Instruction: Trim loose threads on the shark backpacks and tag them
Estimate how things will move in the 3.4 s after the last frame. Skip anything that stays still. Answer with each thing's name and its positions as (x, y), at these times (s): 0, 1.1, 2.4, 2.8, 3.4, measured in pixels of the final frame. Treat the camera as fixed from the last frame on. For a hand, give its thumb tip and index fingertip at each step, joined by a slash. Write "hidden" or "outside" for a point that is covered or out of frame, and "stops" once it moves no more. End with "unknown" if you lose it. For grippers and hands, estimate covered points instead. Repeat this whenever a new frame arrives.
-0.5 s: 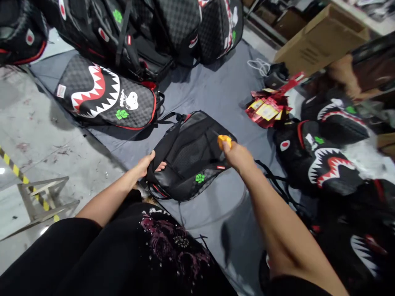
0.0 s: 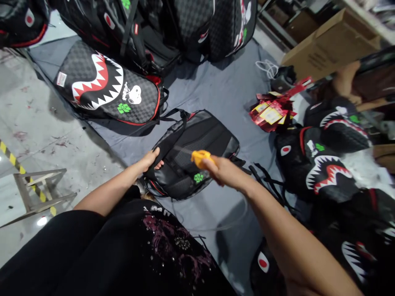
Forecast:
yellow air blow gun: (201, 158) (256, 203) (195, 204) hidden hidden
black checkered shark backpack: (191, 153) (202, 157) (200, 153) (200, 152) (203, 152)
left hand: (162, 147)/(165, 154) (203, 192)/(207, 178) (168, 149)/(177, 158) (168, 147)/(178, 158) (171, 147)/(182, 157)
right hand: (202, 159)/(203, 170) (255, 206)/(251, 210) (192, 209)/(195, 213) unknown

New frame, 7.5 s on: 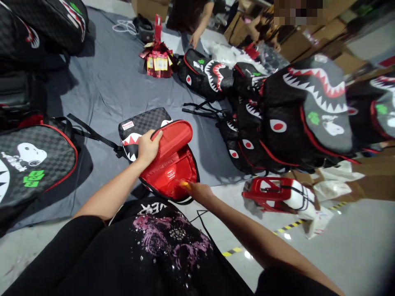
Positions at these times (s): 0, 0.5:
black checkered shark backpack: (159, 152) (169, 148)

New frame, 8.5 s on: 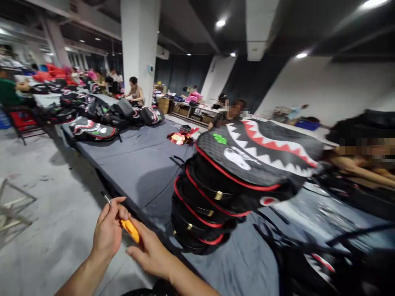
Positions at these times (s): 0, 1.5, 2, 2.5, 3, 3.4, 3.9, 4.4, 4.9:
yellow air blow gun: (129, 228) hidden (131, 156) (137, 143) (139, 149) (141, 147) (130, 141) (131, 131) (146, 137)
black checkered shark backpack: (94, 130) (95, 126) (119, 127) (130, 139) (132, 149) stops
left hand: (118, 201)/(123, 201) (100, 137)/(104, 134) (115, 116)/(114, 120) unknown

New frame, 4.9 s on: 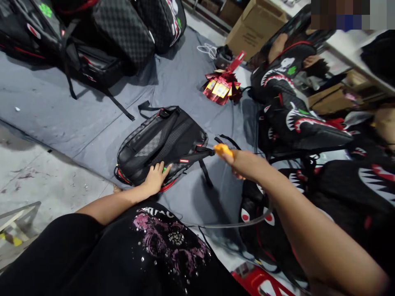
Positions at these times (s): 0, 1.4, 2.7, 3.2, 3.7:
yellow air blow gun: (223, 151) (178, 200) (179, 185) (179, 188) (174, 189)
black checkered shark backpack: (162, 148) (171, 148) (175, 142) (172, 145) (172, 150)
left hand: (165, 181)/(170, 166) (140, 150)/(143, 155) (145, 142)/(153, 151) (145, 145)/(156, 155) (143, 143)/(156, 157)
right hand: (216, 159)/(220, 168) (174, 204)/(173, 208) (175, 189)/(179, 191) (183, 188)/(169, 190) (174, 183)/(166, 191)

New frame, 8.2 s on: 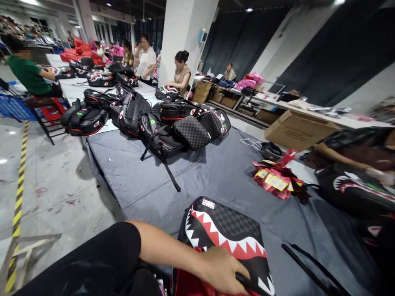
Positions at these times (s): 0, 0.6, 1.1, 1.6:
yellow air blow gun: hidden hidden outside (209, 292)
black checkered shark backpack: (225, 247) (210, 243) (212, 255) (225, 261)
left hand: (247, 289)/(247, 281) (223, 252)/(219, 254) (227, 250)/(219, 252) (241, 270)/(229, 266)

